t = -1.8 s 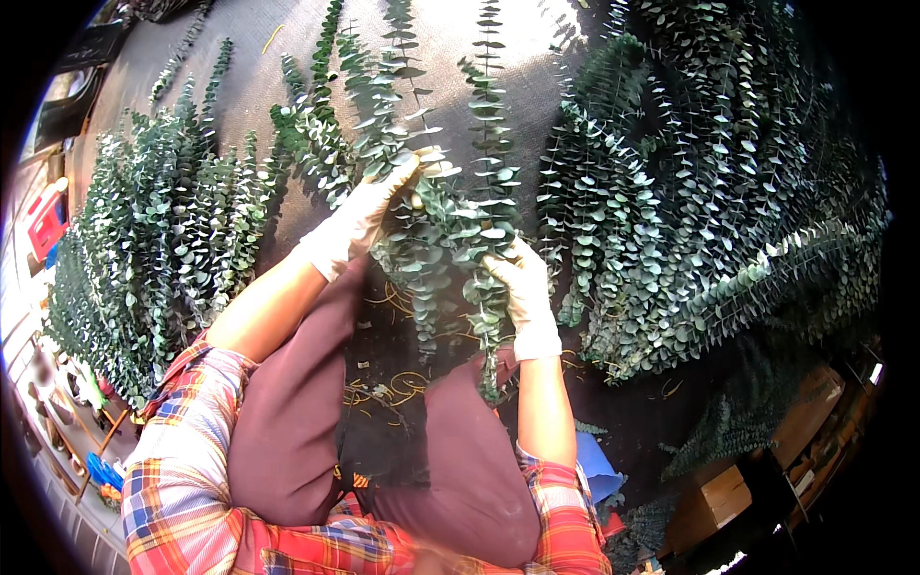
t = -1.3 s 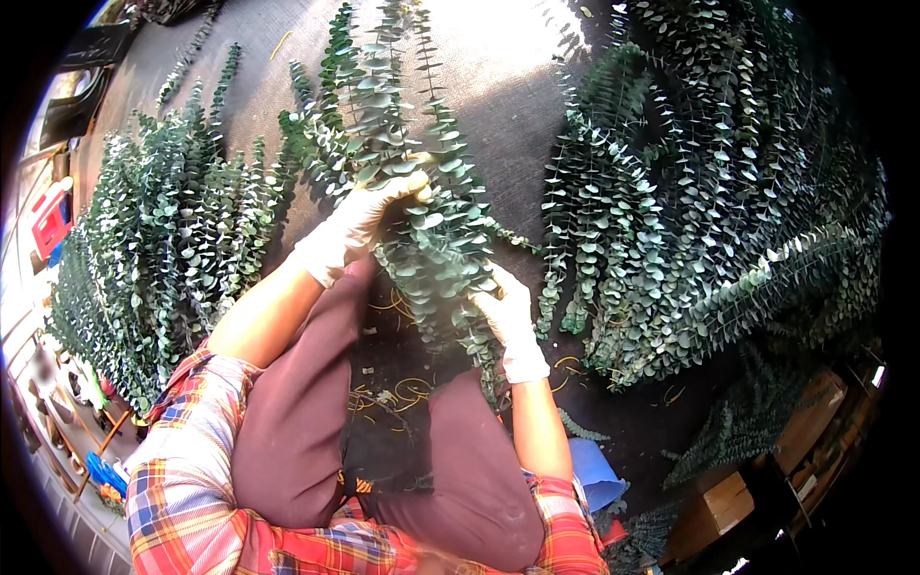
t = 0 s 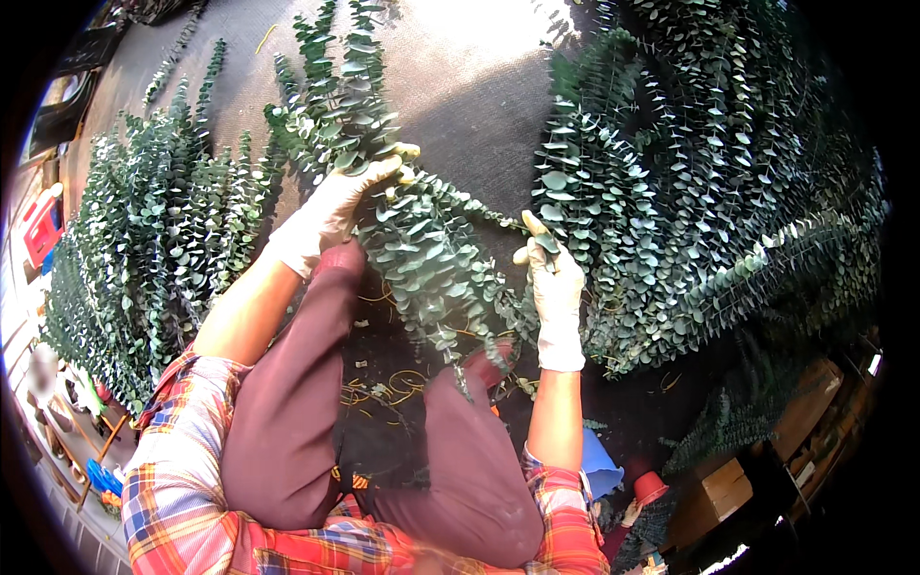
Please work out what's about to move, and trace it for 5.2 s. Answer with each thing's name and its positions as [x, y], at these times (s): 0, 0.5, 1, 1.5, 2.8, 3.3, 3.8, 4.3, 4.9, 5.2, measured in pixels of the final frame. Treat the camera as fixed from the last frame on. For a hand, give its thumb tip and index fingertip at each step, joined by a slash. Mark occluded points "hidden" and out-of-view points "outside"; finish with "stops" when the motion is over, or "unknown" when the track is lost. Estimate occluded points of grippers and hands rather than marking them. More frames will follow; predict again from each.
bunch of eucalyptus stems: [377, 175] [405, 183] [389, 173] [387, 173] [409, 189] [394, 187] [371, 167] [374, 177] [388, 183] [388, 173]
green eucalyptus stem: hidden hidden hidden hidden [533, 215] [533, 215] [533, 215] [475, 164] hidden hidden
left hand: [402, 160]/[416, 153] [440, 179]/[447, 174] [413, 158]/[426, 157] [399, 157]/[423, 154] [439, 199]/[457, 177] [403, 187]/[411, 177] [373, 142]/[393, 143] [394, 174]/[420, 164] [409, 196]/[421, 170] [404, 169]/[420, 159]
right hand: [522, 245]/[526, 224] [425, 234]/[433, 202] [537, 198]/[562, 174] [486, 273]/[480, 227] [594, 192]/[601, 165] [440, 220]/[447, 181] [562, 288]/[567, 277] [476, 224]/[485, 179] [421, 225]/[417, 200] [577, 203]/[598, 179]

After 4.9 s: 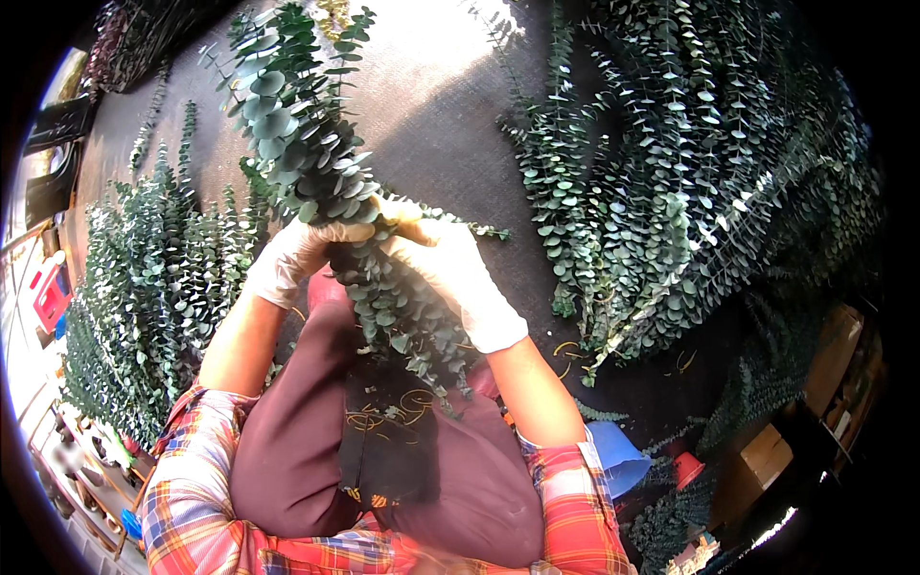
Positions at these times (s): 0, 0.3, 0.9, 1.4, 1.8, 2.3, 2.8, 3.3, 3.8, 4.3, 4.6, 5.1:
bunch of eucalyptus stems: [345, 218] [345, 209] [341, 217] [347, 204] [338, 213] [343, 219] [347, 214] [348, 214] [350, 200] [341, 218] stops
green eucalyptus stem: hidden hidden [532, 171] [461, 160] [436, 185] hidden hidden hidden hidden hidden hidden hidden
green eucalyptus stem: hidden hidden hidden hidden hidden hidden hidden [539, 175] [467, 177] hidden hidden hidden
left hand: [363, 228]/[373, 200] [357, 203]/[374, 189] [360, 213]/[376, 194] [372, 204]/[395, 166] [356, 225]/[387, 169] [363, 222]/[385, 184] [351, 217]/[377, 195] [359, 220]/[388, 191] [360, 208]/[398, 158] [346, 224]/[376, 174] [350, 221]/[373, 178] [351, 223]/[378, 197]
right hand: [384, 251]/[377, 228] [542, 197]/[557, 169] [533, 201]/[549, 181] [492, 229]/[499, 209] [470, 266]/[467, 241] [440, 309]/[434, 281] [529, 195]/[544, 180] [519, 203]/[533, 192] [471, 250]/[475, 220] [469, 334]/[454, 300] [519, 236]/[525, 218] [535, 202]/[549, 201]

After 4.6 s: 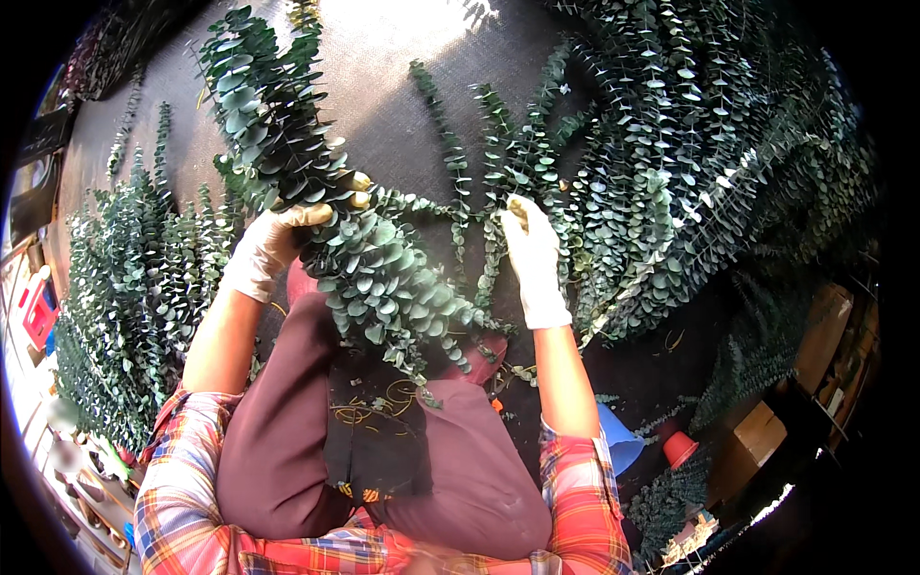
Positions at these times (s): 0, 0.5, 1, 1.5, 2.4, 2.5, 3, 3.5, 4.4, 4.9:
bunch of eucalyptus stems: [319, 206] [318, 205] [340, 208] [331, 204] [289, 197] [286, 201] [314, 202] [317, 197] [321, 191] [338, 181]
long pale eucalyptus stem: [690, 216] [690, 216] [690, 216] [690, 216] [690, 216] [690, 216] [690, 216] [690, 216] [690, 216] [661, 259]
green eucalyptus sprig: hidden hidden [522, 179] [522, 179] [522, 179] [522, 179] [514, 195] [555, 215] hidden hidden
green eucalyptus stem: [538, 151] [540, 153] [466, 157] [355, 185] hidden hidden hidden hidden hidden hidden
left hand: [325, 210]/[348, 166] [327, 212]/[354, 185] [360, 214]/[397, 165] [331, 210]/[360, 175] [269, 204]/[296, 180] [260, 204]/[293, 183] [305, 201]/[347, 184] [307, 197]/[346, 179] [310, 186]/[346, 166] [331, 173]/[355, 158]
right hand: [500, 220]/[507, 202] [516, 185]/[531, 184] [480, 197]/[493, 182] [425, 246]/[413, 226] [480, 279]/[487, 246] [521, 256]/[529, 232] [514, 234]/[530, 219] [536, 283]/[546, 264] [498, 525]/[499, 514] [643, 221]/[678, 197]

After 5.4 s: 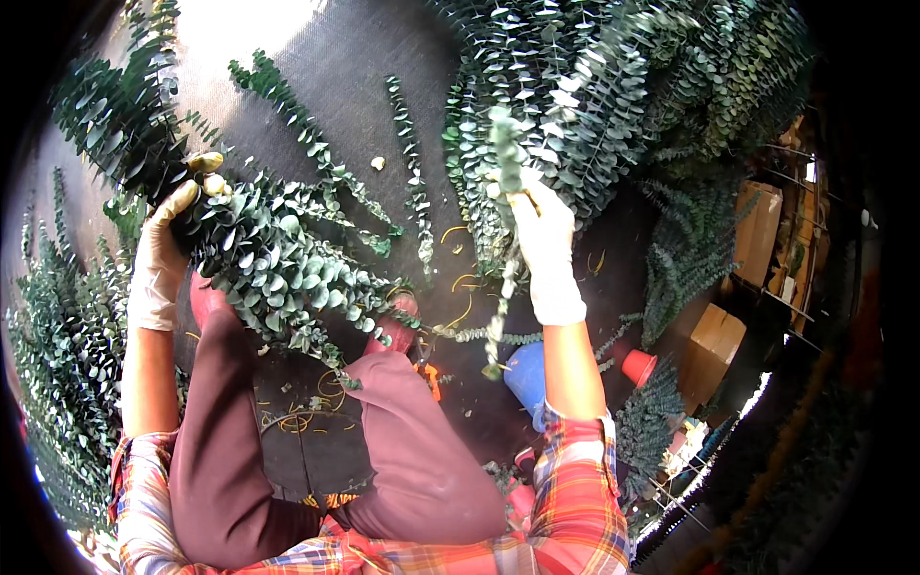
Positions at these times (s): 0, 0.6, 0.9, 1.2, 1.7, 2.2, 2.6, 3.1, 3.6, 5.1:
bunch of eucalyptus stems: [194, 190] [192, 202] [131, 265] [94, 387] [81, 459] [83, 460] [82, 398] [163, 222] [147, 182] [148, 178]
long pale eucalyptus stem: [515, 180] [425, 193] [397, 268] hidden hidden outside hidden hidden hidden hidden
green eucalyptus sprig: hidden hidden hidden hidden hidden hidden hidden hidden [454, 53] [531, 510]
left hand: [182, 187]/[205, 168] [180, 192]/[206, 171] [115, 268]/[132, 233] [90, 384]/[86, 350] [82, 461]/[61, 436] [88, 464]/[68, 438] [73, 395]/[70, 360] [156, 207]/[196, 175] [131, 171]/[160, 152] [132, 152]/[163, 123]
right hand: [507, 193]/[505, 176] [387, 280]/[380, 268] [379, 324]/[368, 303] [327, 514]/[269, 451] [367, 546]/[362, 530] [420, 496]/[412, 482] unknown

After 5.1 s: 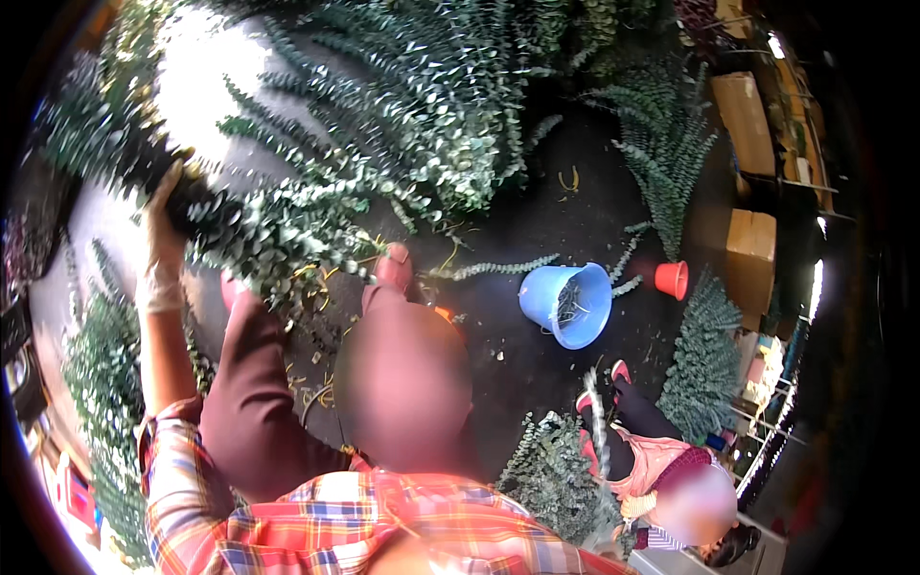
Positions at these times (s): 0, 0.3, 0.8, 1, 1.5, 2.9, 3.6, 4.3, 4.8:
bunch of eucalyptus stems: [180, 187] [124, 137] [214, 204] [208, 208] [205, 200] [188, 227] [179, 247] [191, 226] [201, 221]
green eucalyptus sprig: hidden hidden hidden hidden hidden [371, 131] [435, 113] hidden hidden
left hand: [167, 171]/[182, 157] [109, 118]/[139, 88] [212, 189]/[224, 184] [207, 196]/[219, 189] [197, 189]/[216, 180] [177, 214]/[193, 209] [163, 231]/[178, 227] [181, 220]/[194, 215] [196, 212]/[207, 204]
right hand: [599, 481]/[593, 479] [541, 389]/[540, 380] [360, 82]/[362, 65] [335, 96]/[353, 74] [304, 184]/[278, 171] [386, 147]/[391, 127] [435, 136]/[430, 119] [475, 309]/[467, 302] [394, 131]/[400, 117]

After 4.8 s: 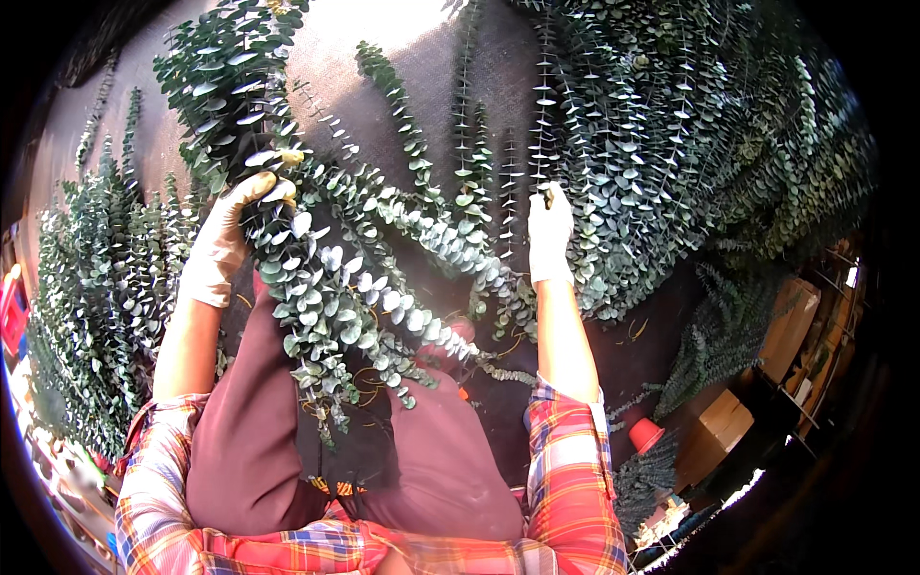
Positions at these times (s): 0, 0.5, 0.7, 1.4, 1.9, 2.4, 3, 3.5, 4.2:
bunch of eucalyptus stems: [270, 187] [277, 180] [288, 180] [285, 187] [286, 192] [292, 199] [535, 392] [530, 506] outside
green eucalyptus stem: [543, 151] [482, 115] [394, 146] hidden hidden hidden hidden hidden hidden
green eucalyptus stem: hidden hidden [465, 120] [465, 120] [454, 157] [575, 211] hidden hidden hidden
left hand: [270, 174]/[289, 162] [286, 173]/[314, 149] [298, 169]/[324, 143] [292, 180]/[312, 156] [283, 181]/[309, 161] [289, 189]/[322, 155] [504, 526]/[563, 493] outside/[503, 574] outside
right hand: [539, 197]/[553, 183] [496, 187]/[505, 147] [419, 230]/[420, 180] [451, 167]/[468, 143] [451, 179]/[462, 160] [559, 234]/[556, 198] [547, 390]/[546, 380] [494, 455]/[494, 453] outside/[558, 558]

